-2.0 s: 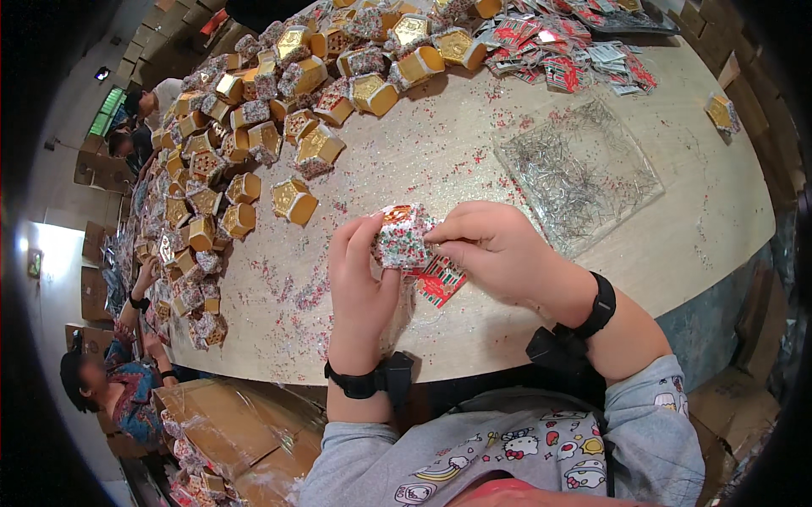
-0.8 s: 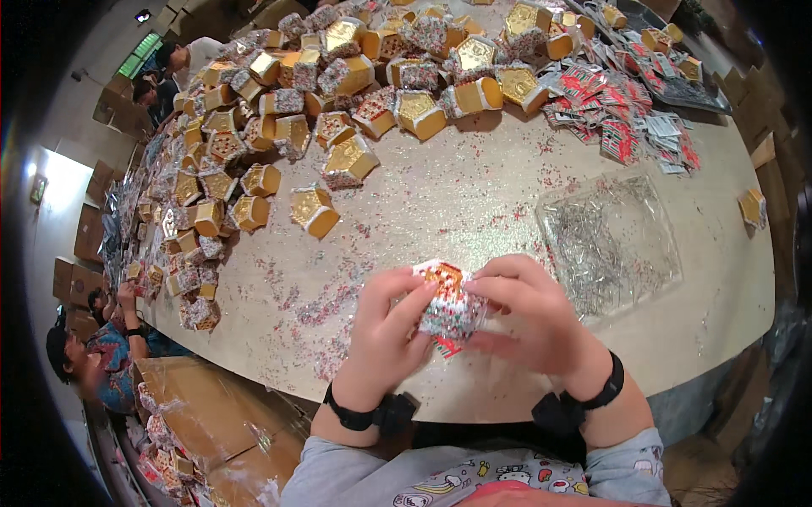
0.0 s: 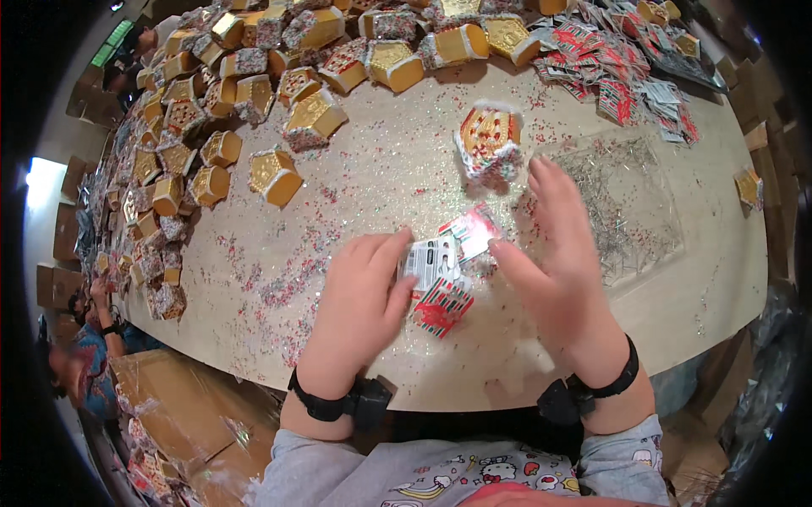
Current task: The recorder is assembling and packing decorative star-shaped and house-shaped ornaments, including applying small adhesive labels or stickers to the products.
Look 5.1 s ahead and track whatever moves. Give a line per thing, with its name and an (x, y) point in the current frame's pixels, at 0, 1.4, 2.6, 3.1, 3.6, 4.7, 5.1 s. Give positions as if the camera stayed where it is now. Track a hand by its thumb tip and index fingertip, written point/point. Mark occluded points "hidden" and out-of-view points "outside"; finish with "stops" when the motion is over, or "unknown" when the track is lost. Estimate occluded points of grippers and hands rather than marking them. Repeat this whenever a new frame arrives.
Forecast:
red and white printed tag: (430, 261) (429, 255) (434, 253) (427, 268) (424, 272) stops
left hand: (407, 282)/(404, 234) (415, 290)/(418, 271) (394, 290)/(407, 261) (419, 304)/(414, 259) (420, 317)/(403, 298) (432, 352)/(424, 343) (437, 349)/(427, 304)
right hand: (503, 241)/(536, 172) (594, 173)/(591, 170) (606, 174)/(607, 173) (439, 303)/(436, 292) (432, 317)/(428, 306) (439, 315)/(422, 303) (437, 326)/(418, 316)

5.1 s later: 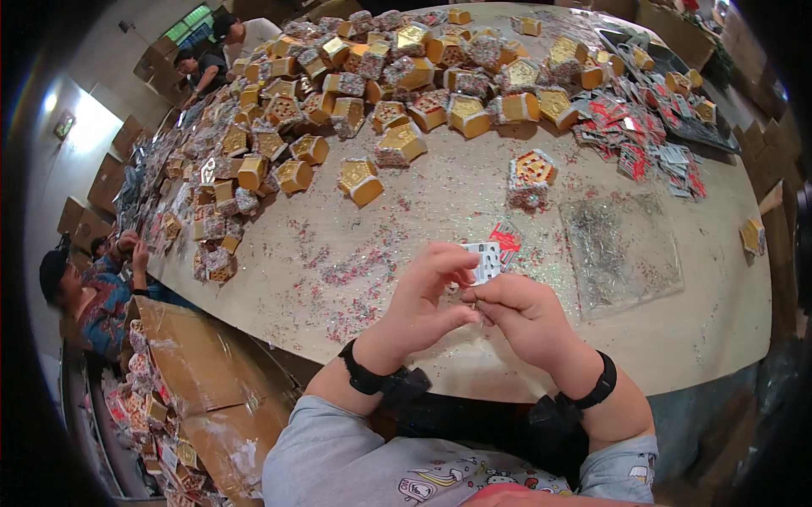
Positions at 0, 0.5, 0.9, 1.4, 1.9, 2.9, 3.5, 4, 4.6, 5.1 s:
gingerbread house ornament: (359, 181) (359, 181) (359, 181) (359, 181) (359, 181) (424, 237) (423, 259) (426, 260) (434, 262) (436, 261)
left hand: (480, 314)/(478, 277) (483, 306)/(476, 304) (487, 297)/(483, 275) (481, 290)/(473, 284) (480, 304)/(467, 300) (390, 238)/(417, 211) (346, 260)/(416, 228) (358, 240)/(430, 233) stops
right hand: (479, 306)/(466, 295) (479, 309)/(465, 304) (486, 297)/(476, 288) (488, 296)/(478, 288) (484, 301)/(470, 297) (488, 277)/(478, 271) (495, 274)/(485, 267) (490, 291)/(477, 281) (493, 290)/(484, 281) (495, 290)/(487, 280)

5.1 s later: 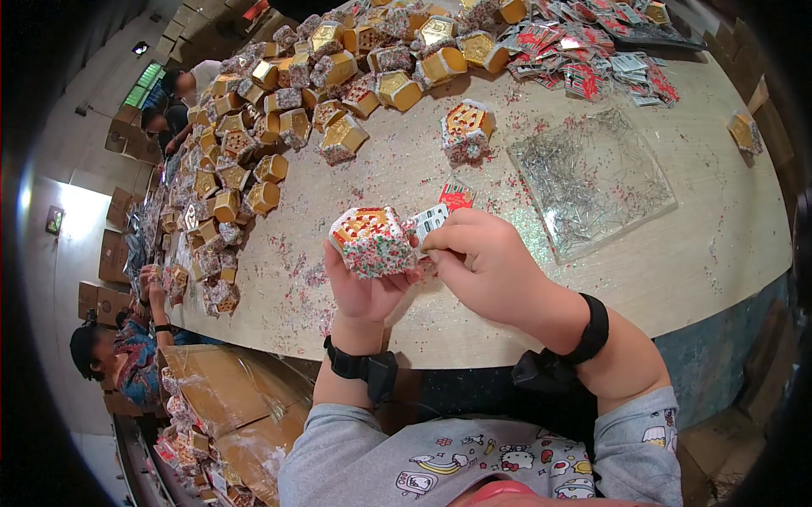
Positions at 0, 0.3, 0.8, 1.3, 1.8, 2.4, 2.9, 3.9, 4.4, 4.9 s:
gingerbread house ornament: (373, 241) (371, 244) (365, 248) (370, 246) (362, 245) (417, 139) stops
red and white printed tag: hidden hidden hidden hidden hidden (431, 229) (424, 227) (395, 227) (400, 235) (426, 238)
left hand: (317, 239)/(379, 212) (309, 245)/(371, 214) (299, 254)/(361, 214) (301, 260)/(356, 214) (300, 249)/(360, 212) (377, 239)/(357, 196) (411, 252)/(403, 234) (372, 246)/(374, 237) (360, 242)/(363, 232) (386, 248)/(389, 241)
right hand: (439, 254)/(428, 247) (437, 257)/(426, 253) (432, 260)/(425, 259) (436, 254)/(430, 243) (423, 269)/(415, 260) (453, 208)/(451, 205) (563, 172)/(566, 168) (545, 150)/(552, 149) (551, 134)/(553, 140) (556, 131)/(560, 138)

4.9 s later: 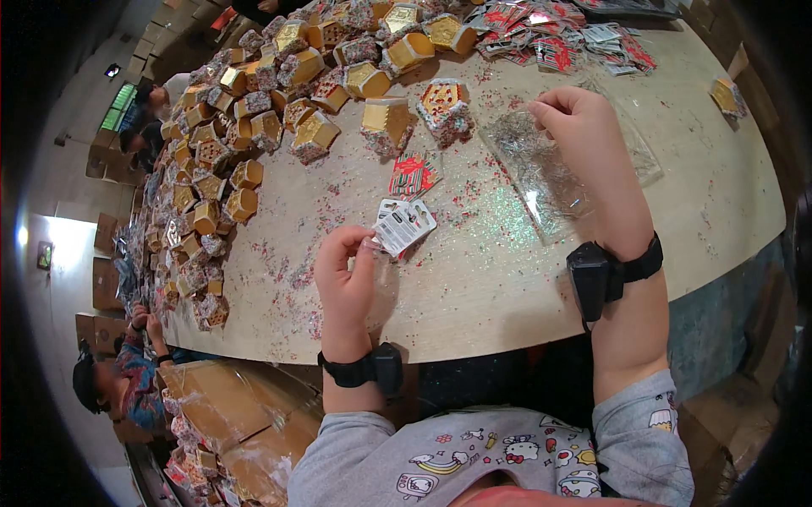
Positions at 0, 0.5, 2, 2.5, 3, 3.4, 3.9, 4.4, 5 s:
gingerbread house ornament: (313, 137) (313, 137) (313, 137) (313, 137) (313, 137) (313, 137) (313, 131) (324, 164) (360, 227)
red and white printed tag: (405, 227) (407, 227) (395, 224) (390, 224) (388, 229) (400, 229) (391, 231) (397, 224) (401, 201)
left hand: (367, 242)/(369, 234) (371, 244)/(372, 234) (392, 262)/(384, 251) (397, 274)/(387, 273) (401, 287)/(386, 276) (404, 289)/(391, 285) (326, 145)/(313, 116) (329, 171)/(316, 146) (321, 231)/(354, 200)
right hand: (531, 105)/(536, 112) (532, 109)/(544, 116) (408, 245)/(406, 241) (398, 257)/(392, 258) (403, 285)/(392, 281) (403, 281)/(395, 284) (406, 257)/(402, 259) (415, 245)/(409, 244) (422, 230)/(413, 223)

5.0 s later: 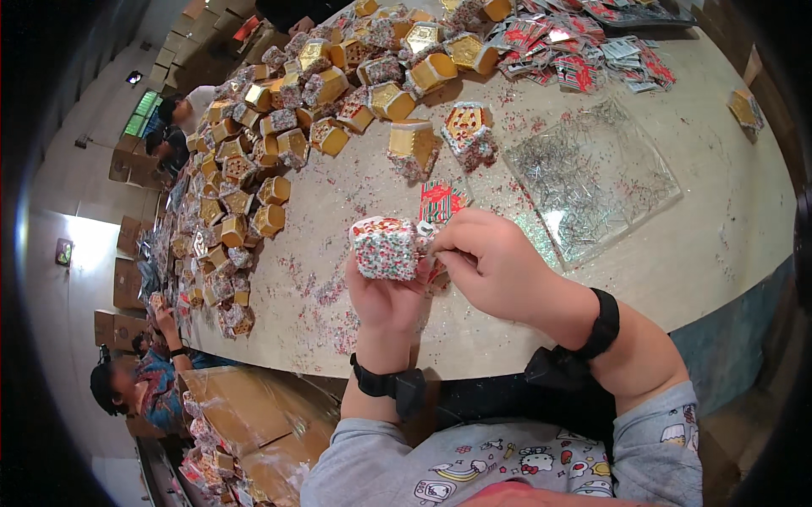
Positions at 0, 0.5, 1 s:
left hand: (348, 251)/(380, 222) (340, 258)/(369, 224) (334, 272)/(360, 229)

